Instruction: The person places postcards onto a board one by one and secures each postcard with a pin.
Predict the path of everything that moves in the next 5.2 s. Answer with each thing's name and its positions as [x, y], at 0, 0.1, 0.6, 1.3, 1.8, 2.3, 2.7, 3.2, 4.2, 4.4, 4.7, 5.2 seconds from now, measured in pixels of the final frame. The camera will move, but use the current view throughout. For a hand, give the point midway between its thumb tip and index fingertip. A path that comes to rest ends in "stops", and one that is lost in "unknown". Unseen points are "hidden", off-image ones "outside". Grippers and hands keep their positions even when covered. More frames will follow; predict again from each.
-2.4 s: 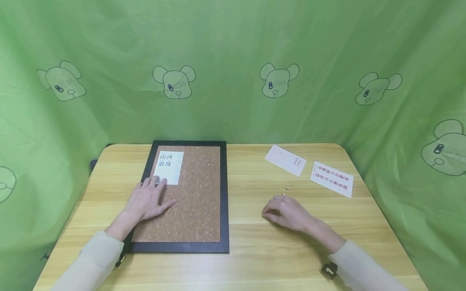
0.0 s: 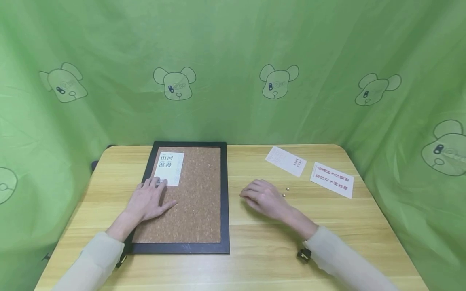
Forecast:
right hand: [254, 196] [252, 196] [242, 193] [228, 187] [218, 180] [209, 176] [203, 171] [197, 165] [192, 155] stops

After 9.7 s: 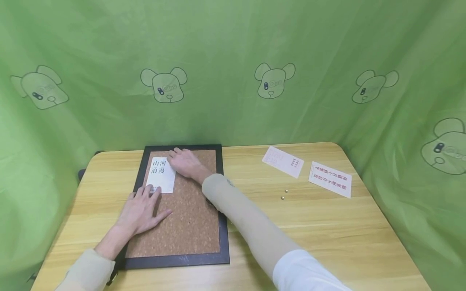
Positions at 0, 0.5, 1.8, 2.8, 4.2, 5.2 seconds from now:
right hand: [183, 159] [183, 160] [182, 161] [183, 166] [211, 162] [250, 160]

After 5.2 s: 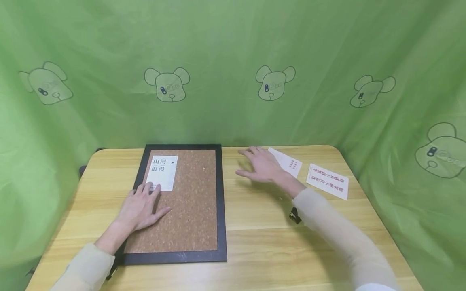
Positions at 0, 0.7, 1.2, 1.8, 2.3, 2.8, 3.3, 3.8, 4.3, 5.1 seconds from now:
right hand: [249, 160] [270, 161] [280, 162] [291, 162] [297, 163] [302, 164] stops

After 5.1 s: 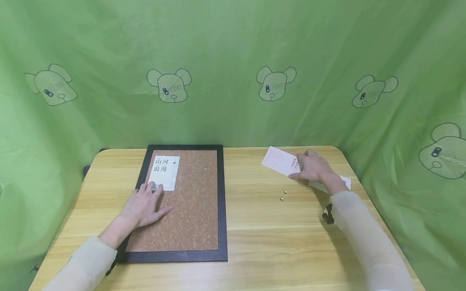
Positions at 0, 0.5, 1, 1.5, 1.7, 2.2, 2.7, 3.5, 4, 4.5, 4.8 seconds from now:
pale pink postcard with small red text: [282, 162] [281, 162] [280, 162] [279, 162] [278, 161] [274, 161] [270, 159] [267, 159] [265, 159] [263, 160] [261, 161]
right hand: [303, 165] [303, 163] [301, 160] [302, 158] [301, 156] [300, 152] [297, 151] [291, 151] [290, 151] [288, 152] [286, 152]

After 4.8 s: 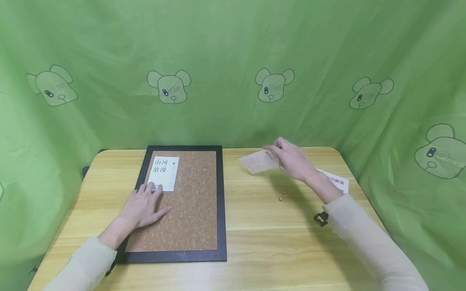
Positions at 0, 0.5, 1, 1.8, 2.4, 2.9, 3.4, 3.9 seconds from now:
pale pink postcard with small red text: [260, 162] [258, 164] [252, 166] [237, 171] [227, 178] [219, 182] [215, 186] [215, 186]
right hand: [284, 152] [278, 152] [271, 155] [257, 158] [244, 163] [237, 166] [234, 169] [233, 170]

